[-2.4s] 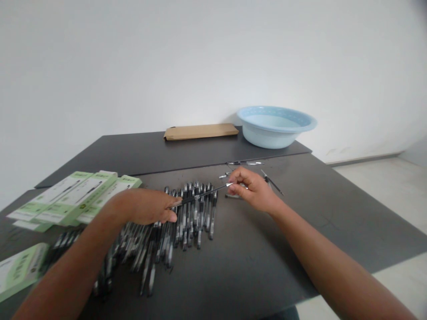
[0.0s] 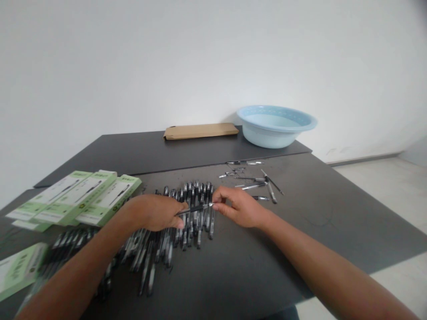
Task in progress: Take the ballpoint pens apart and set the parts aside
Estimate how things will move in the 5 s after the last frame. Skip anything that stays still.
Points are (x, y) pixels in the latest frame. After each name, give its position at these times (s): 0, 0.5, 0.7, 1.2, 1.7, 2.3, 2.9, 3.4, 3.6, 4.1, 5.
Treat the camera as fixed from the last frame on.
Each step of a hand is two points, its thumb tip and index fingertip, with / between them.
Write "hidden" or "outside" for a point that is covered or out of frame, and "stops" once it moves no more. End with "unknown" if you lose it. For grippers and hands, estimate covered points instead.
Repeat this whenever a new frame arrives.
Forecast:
right hand: (214, 207)/(217, 207) (213, 210)/(214, 208) (213, 210)/(214, 209) (212, 211)/(214, 210) (212, 214)/(210, 204) (212, 214)/(211, 208) (214, 214)/(211, 202) (213, 218)/(210, 211) stops

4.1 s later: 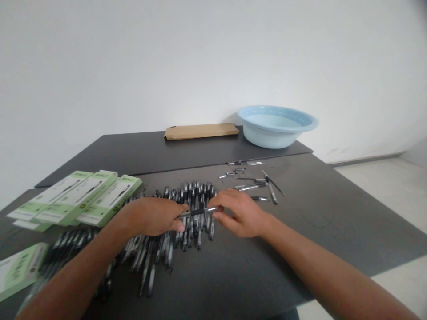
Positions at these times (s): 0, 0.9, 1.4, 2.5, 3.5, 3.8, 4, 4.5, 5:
right hand: (216, 218)/(211, 212) (216, 218)/(211, 212) (214, 219)/(211, 211) (213, 219)/(214, 211) (212, 219)/(212, 213) (211, 218)/(210, 214) (209, 220)/(209, 214) (212, 218)/(211, 209) (237, 173)/(235, 168)

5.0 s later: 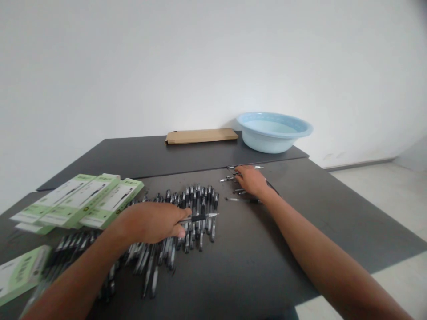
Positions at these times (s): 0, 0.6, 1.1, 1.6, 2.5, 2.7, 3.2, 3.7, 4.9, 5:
clear pen with black grip: (192, 219) (193, 222) (192, 219) (189, 208) (192, 210) (192, 210) (194, 212) stops
silver pen tip: (213, 215) (214, 219) (212, 216) (208, 203) (211, 205) (211, 206) hidden hidden hidden hidden
clear pen cap with black clip: hidden hidden (245, 166) (223, 199) (225, 201) (225, 201) (219, 205) (216, 207) stops
left hand: (180, 231)/(189, 216) (182, 234)/(190, 217) (179, 232)/(188, 215) (181, 221)/(186, 207) (186, 224)/(188, 211) (185, 224)/(188, 211) (186, 227)/(189, 216) (186, 229)/(191, 220) (184, 229)/(189, 215) (184, 228)/(189, 215)
right hand: (237, 177)/(235, 172) (241, 177)/(240, 173) (249, 167)/(247, 164) (226, 200)/(220, 202) (223, 206)/(215, 205) (223, 205)/(216, 204) (218, 211)/(211, 204) (216, 212)/(211, 209) stops

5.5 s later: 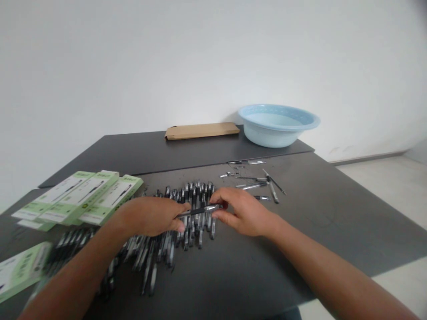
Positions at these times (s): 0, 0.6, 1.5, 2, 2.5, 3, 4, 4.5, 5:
clear pen with black grip: (191, 212) (190, 214) (189, 219) (188, 224) (187, 219) (181, 206) (212, 244) (200, 243) (210, 234)
clear pen cap with black clip: (213, 207) (211, 209) (207, 216) (207, 222) hidden hidden hidden hidden hidden
left hand: (181, 226)/(187, 212) (176, 225)/(186, 206) (176, 225)/(187, 206) (181, 230)/(192, 211) (181, 230)/(189, 195) (180, 243)/(192, 207) unknown
right hand: (215, 216)/(213, 207) (210, 214)/(211, 212) (209, 223)/(212, 220) (206, 232)/(207, 226) (198, 220)/(201, 216) (194, 196)/(195, 189) (228, 239)/(230, 224) (219, 255)/(215, 248) (196, 208)/(193, 206)

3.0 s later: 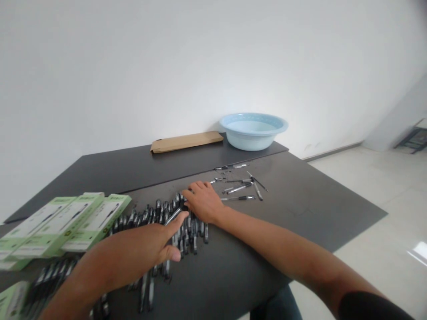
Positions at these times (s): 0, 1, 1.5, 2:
clear pen with black grip: (173, 216) (206, 247) (195, 249) (203, 238)
right hand: (186, 205)/(186, 198) (220, 239)/(221, 226) (214, 256)/(210, 250) (188, 216)/(186, 214)

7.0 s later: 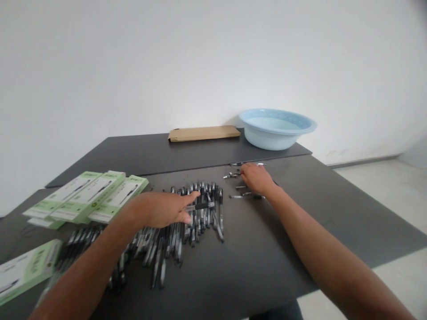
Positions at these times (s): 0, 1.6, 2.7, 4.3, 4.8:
clear pen barrel with black grip: (197, 206) (195, 200) (193, 201) (194, 203) (190, 196)
thin black ink refill: hidden (232, 179) (233, 188) (229, 196) (220, 186)
left hand: (189, 218)/(196, 191) (188, 214)/(195, 193) (187, 214)/(194, 194) (186, 217)/(194, 197) (184, 209)/(187, 199)
right hand: (243, 174)/(243, 174) (237, 176)/(238, 174) (232, 188)/(237, 189) (242, 170)/(240, 170) (236, 175)/(238, 173)

